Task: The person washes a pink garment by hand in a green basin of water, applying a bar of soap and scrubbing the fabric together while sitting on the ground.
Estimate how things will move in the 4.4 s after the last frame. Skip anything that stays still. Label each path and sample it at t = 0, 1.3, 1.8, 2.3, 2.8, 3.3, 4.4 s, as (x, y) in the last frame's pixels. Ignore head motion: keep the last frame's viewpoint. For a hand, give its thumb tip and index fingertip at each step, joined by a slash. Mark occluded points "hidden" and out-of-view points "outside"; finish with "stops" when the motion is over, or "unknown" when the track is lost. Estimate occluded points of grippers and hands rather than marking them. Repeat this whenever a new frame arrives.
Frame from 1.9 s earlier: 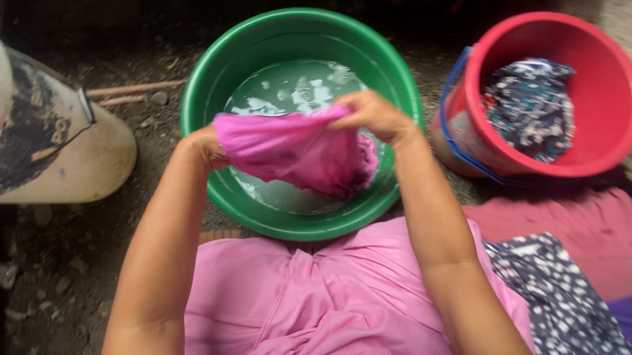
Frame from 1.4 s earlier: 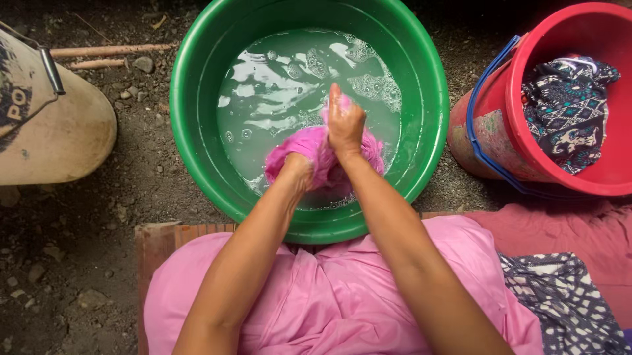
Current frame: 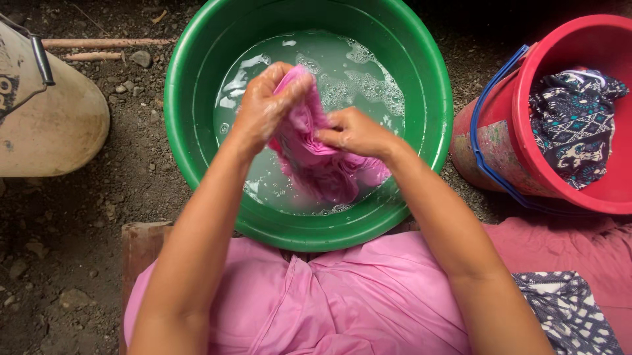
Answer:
pink garment: (316, 143) (354, 160) (315, 143) (353, 157) (315, 134) (352, 148) (289, 94)
left hand: (302, 83)/(302, 87) (310, 122)/(322, 126) (251, 72)/(270, 74) (301, 109)/(312, 114) (303, 80)/(308, 67) (283, 107)/(295, 101) (257, 58)/(249, 25)
right hand: (323, 134)/(315, 129) (303, 103)/(303, 107) (308, 147)/(302, 111) (304, 116)/(310, 121) (323, 127)/(329, 112) (279, 122)/(283, 112) (354, 121)/(351, 106)

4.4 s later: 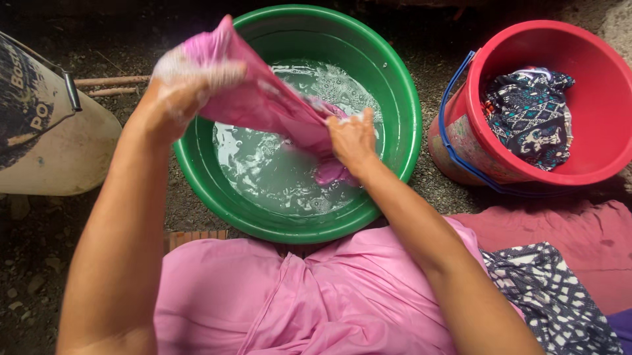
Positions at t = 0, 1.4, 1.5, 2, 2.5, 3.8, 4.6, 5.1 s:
pink garment: (276, 104) (311, 138) (312, 137) (322, 140) (315, 143) (334, 147) (327, 136) (338, 139)
left hand: (243, 67)/(238, 45) (252, 136)/(251, 144) (247, 141)/(242, 144) (301, 148)/(300, 144) (284, 121)/(283, 114) (309, 135)/(333, 148) (281, 125)/(299, 132) (300, 135)/(310, 143)
right hand: (338, 129)/(334, 116) (388, 85)/(383, 100) (391, 89)/(384, 102) (361, 131)/(369, 130) (324, 195)/(315, 190) (317, 110)/(316, 114) (333, 97)/(314, 102) (296, 128)/(293, 125)

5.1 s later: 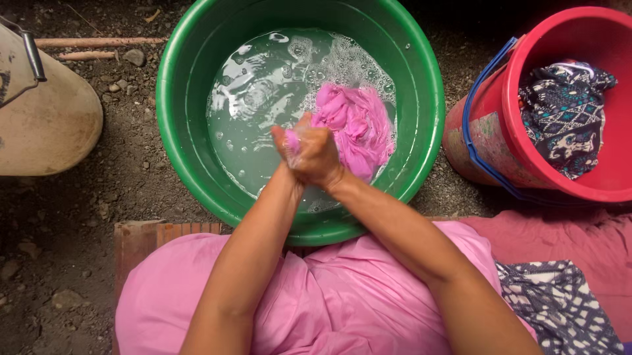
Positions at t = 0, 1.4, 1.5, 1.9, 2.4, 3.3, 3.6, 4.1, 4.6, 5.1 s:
pink garment: (348, 128) (342, 132) (343, 132) (341, 135) (378, 150) (463, 181) (444, 181) (424, 177) (352, 140) (335, 143)
white soap bar: hidden hidden hidden hidden outside outside outside outside (303, 111) (269, 143)
left hand: (304, 120)/(315, 129) (294, 127)/(283, 146) (294, 124)/(294, 139) (315, 116)/(337, 127) (454, 128)/(451, 158) (548, 206)/(556, 198) (541, 225)/(553, 210) (481, 204)/(505, 143) (282, 116)/(301, 97) (259, 124)/(286, 121)
right hand: (302, 115)/(299, 110) (398, 69)/(372, 88) (403, 65)/(373, 84) (326, 82)/(329, 98) (474, 82)/(479, 87) (618, 276)/outside outside outside (298, 101)/(298, 80) (269, 142)/(275, 123)

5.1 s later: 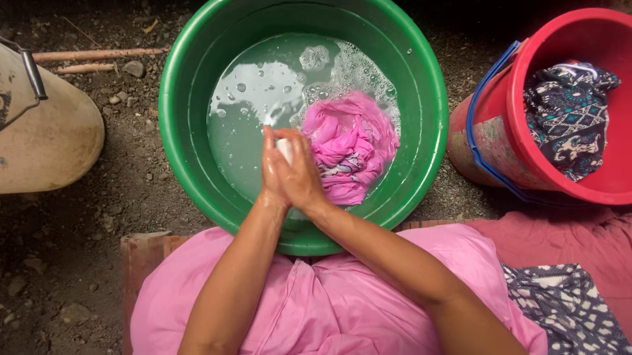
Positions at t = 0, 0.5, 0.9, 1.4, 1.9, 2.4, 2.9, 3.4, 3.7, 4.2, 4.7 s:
pink garment: (346, 146) (341, 153) (350, 149) (342, 156) (354, 148) (354, 151) (355, 144) (329, 142) (353, 144) (338, 150) (331, 133)
white soap bar: (284, 150) (357, 128) (356, 129) (354, 132) stops
left hand: (268, 129)/(295, 125) (318, 139)/(321, 138) (293, 123)/(313, 115) (307, 125)/(320, 132) (287, 123)/(307, 128) (313, 120)/(326, 135) (297, 130)/(314, 130) (286, 82)/(311, 80) (307, 114)/(326, 116) (307, 103)/(318, 105) (277, 93)/(291, 110)
right hand: (280, 147)/(284, 128) (358, 117)/(357, 103) (297, 101)/(296, 96) (331, 96)/(327, 101) (296, 123)/(306, 139) (308, 103)/(315, 119) (299, 119)/(308, 135) (321, 122)/(326, 105) (320, 99)/(321, 119) (317, 112)/(312, 104) (389, 64)/(365, 73)

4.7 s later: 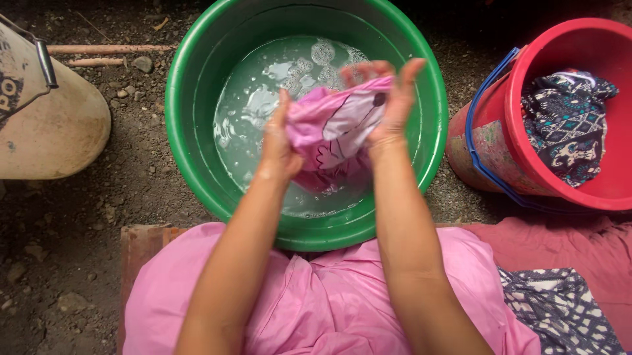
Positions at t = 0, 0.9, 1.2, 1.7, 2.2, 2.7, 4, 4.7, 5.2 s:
pink garment: (334, 133) (334, 151) (339, 140) (350, 139) (329, 141) (342, 149) (350, 143) (336, 156) (347, 155)
white soap bar: (354, 126) (354, 126) (354, 126) (354, 126) (354, 126) (354, 126) (354, 126) (346, 130) (338, 131)
left hand: (283, 92)/(296, 109) (311, 108)/(313, 118) (292, 110)/(304, 115) (306, 126)/(321, 132) (271, 104)/(289, 106) (297, 115)/(295, 124) (305, 131)/(330, 141) (306, 152)/(310, 133) (300, 123)/(324, 119)
right hand: (391, 68)/(368, 76) (330, 94)/(324, 116) (383, 84)/(362, 96) (291, 141)/(296, 141) (319, 150)/(328, 145) (318, 96)/(292, 127) (297, 129)/(302, 118) (341, 138)/(342, 120) (346, 106)/(332, 112)

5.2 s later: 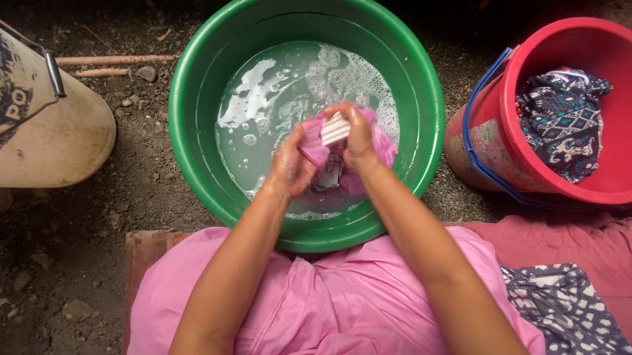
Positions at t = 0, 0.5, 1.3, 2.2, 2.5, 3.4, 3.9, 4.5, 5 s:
pink garment: (346, 153) (354, 149) (342, 150) (328, 141) (346, 140) (321, 149) (341, 139) (309, 138) (320, 139)
white soap bar: (335, 129) (342, 137) (354, 151) stops
left hand: (298, 123)/(321, 119) (306, 121)/(327, 117) (292, 134)/(319, 146) (282, 118)/(292, 131) (306, 127)/(320, 130) (283, 147)/(268, 145) (305, 126)/(315, 130) (254, 95)/(284, 95) (298, 121)/(312, 126)
right hand: (343, 105)/(330, 111) (319, 112)/(313, 106) (308, 113)/(302, 119) (378, 78)/(371, 90) (297, 122)/(293, 108) (333, 112)/(342, 109) (291, 111)/(304, 134) (306, 119)/(307, 98) (300, 83)/(299, 99)

